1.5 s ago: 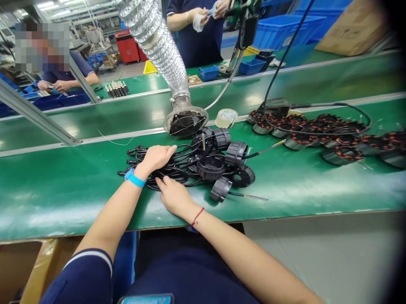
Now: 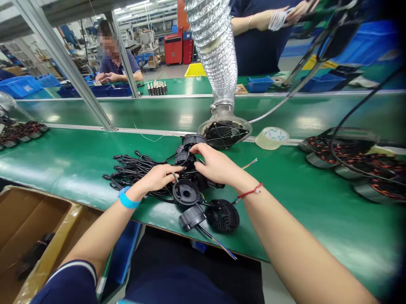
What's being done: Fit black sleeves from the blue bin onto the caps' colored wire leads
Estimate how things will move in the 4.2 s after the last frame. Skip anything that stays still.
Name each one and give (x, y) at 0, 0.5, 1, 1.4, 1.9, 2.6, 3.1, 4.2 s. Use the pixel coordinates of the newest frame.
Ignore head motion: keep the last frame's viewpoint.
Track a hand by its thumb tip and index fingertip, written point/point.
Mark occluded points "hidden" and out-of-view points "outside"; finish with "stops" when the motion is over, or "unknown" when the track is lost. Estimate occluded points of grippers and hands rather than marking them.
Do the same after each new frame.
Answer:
black ribbed cap with cable: (185, 158) (187, 151) (200, 194) (205, 204) stops
black ribbed cap with cable: (193, 142) (189, 130) (179, 135) (179, 135) (177, 140) (184, 141) hidden (177, 164)
black ribbed cap with cable: hidden hidden (189, 140) (189, 140) (189, 140) (189, 140) hidden (202, 143)
left hand: (178, 176)/(184, 169) (175, 163)/(179, 159) (177, 171)/(172, 171) (177, 164)/(171, 170) (185, 142)/(183, 145) (179, 120)/(171, 134) unknown
right hand: (197, 164)/(191, 152) (189, 155)/(188, 145) (204, 197)/(196, 175) (193, 177)/(191, 163) (206, 209)/(201, 185) (242, 218)/(233, 204) (283, 237)/(272, 223) (225, 184)/(226, 191)

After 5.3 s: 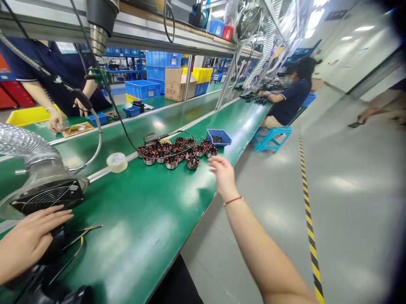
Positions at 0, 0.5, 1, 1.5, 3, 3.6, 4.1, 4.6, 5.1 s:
blue bin of black sleeves: (219, 137) (226, 134) (232, 132) (142, 195) (118, 190) stops

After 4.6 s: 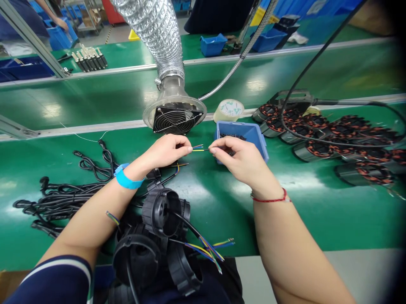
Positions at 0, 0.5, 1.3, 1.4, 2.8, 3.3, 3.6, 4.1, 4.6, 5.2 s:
right hand: (211, 150)/(208, 150) (211, 152)/(208, 153) (205, 151)/(203, 152) (202, 151)/(201, 152) (197, 142)/(194, 140) (204, 148)/(194, 143) (205, 149)/(202, 145) (204, 148)/(202, 149) (201, 147)/(198, 149) (205, 146)/(207, 132)

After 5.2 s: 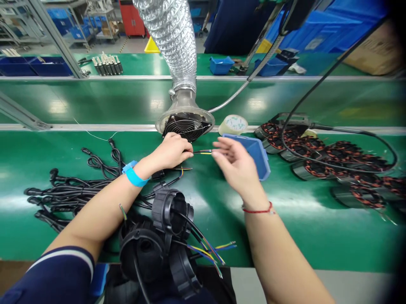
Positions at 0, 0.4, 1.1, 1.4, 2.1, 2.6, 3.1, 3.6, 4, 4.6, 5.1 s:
left hand: (191, 155)/(190, 154) (185, 168)/(180, 168) (184, 164)/(184, 168) (182, 161)/(181, 166) (183, 162)/(180, 166) (185, 163)/(182, 167) (184, 163)/(181, 166) (184, 162)/(180, 165) (184, 162)/(181, 166) (184, 163)/(182, 168) (186, 165)/(183, 171)
right hand: (213, 154)/(215, 141) (229, 158)/(227, 151) (230, 147)/(229, 144) (201, 158)/(199, 156) (197, 158)/(196, 156) (198, 158)/(196, 155) (193, 163)/(192, 162) (198, 157)/(197, 156) (197, 157)/(198, 155) (199, 161)/(194, 157) (199, 163)/(194, 159)

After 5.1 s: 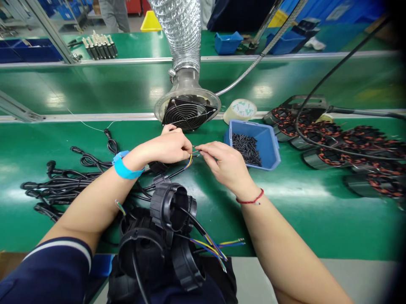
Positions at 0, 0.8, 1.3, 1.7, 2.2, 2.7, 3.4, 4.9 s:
left hand: (188, 155)/(185, 162) (189, 158)/(188, 164) (189, 161)/(188, 164) (187, 158)/(186, 161) (186, 156)/(183, 159) (186, 155)/(184, 158) (174, 158)/(174, 158) (178, 177)/(177, 175)
right hand: (202, 153)/(196, 149) (198, 158)/(195, 163) (194, 158)/(199, 169) (196, 152)/(189, 155) (197, 149)/(195, 151) (191, 155)/(191, 156) (231, 141)/(229, 139) (233, 151)/(232, 144)

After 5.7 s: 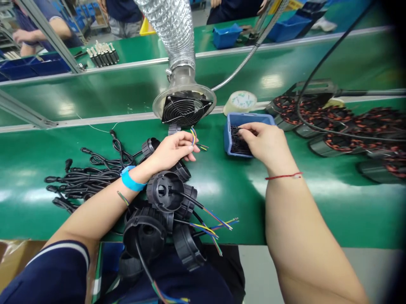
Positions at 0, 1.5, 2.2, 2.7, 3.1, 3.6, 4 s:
left hand: (195, 149)/(196, 144) (198, 153)/(197, 158) (197, 146)/(194, 151) (196, 153)/(195, 159) (196, 151)/(195, 157) (194, 155)/(194, 162) (195, 151)/(194, 158)
right hand: (240, 134)/(237, 130) (212, 139)/(206, 138) (213, 137)/(213, 129) (211, 140)/(211, 138) (207, 141)/(206, 141) (211, 140)/(208, 140) (203, 147)/(201, 147)

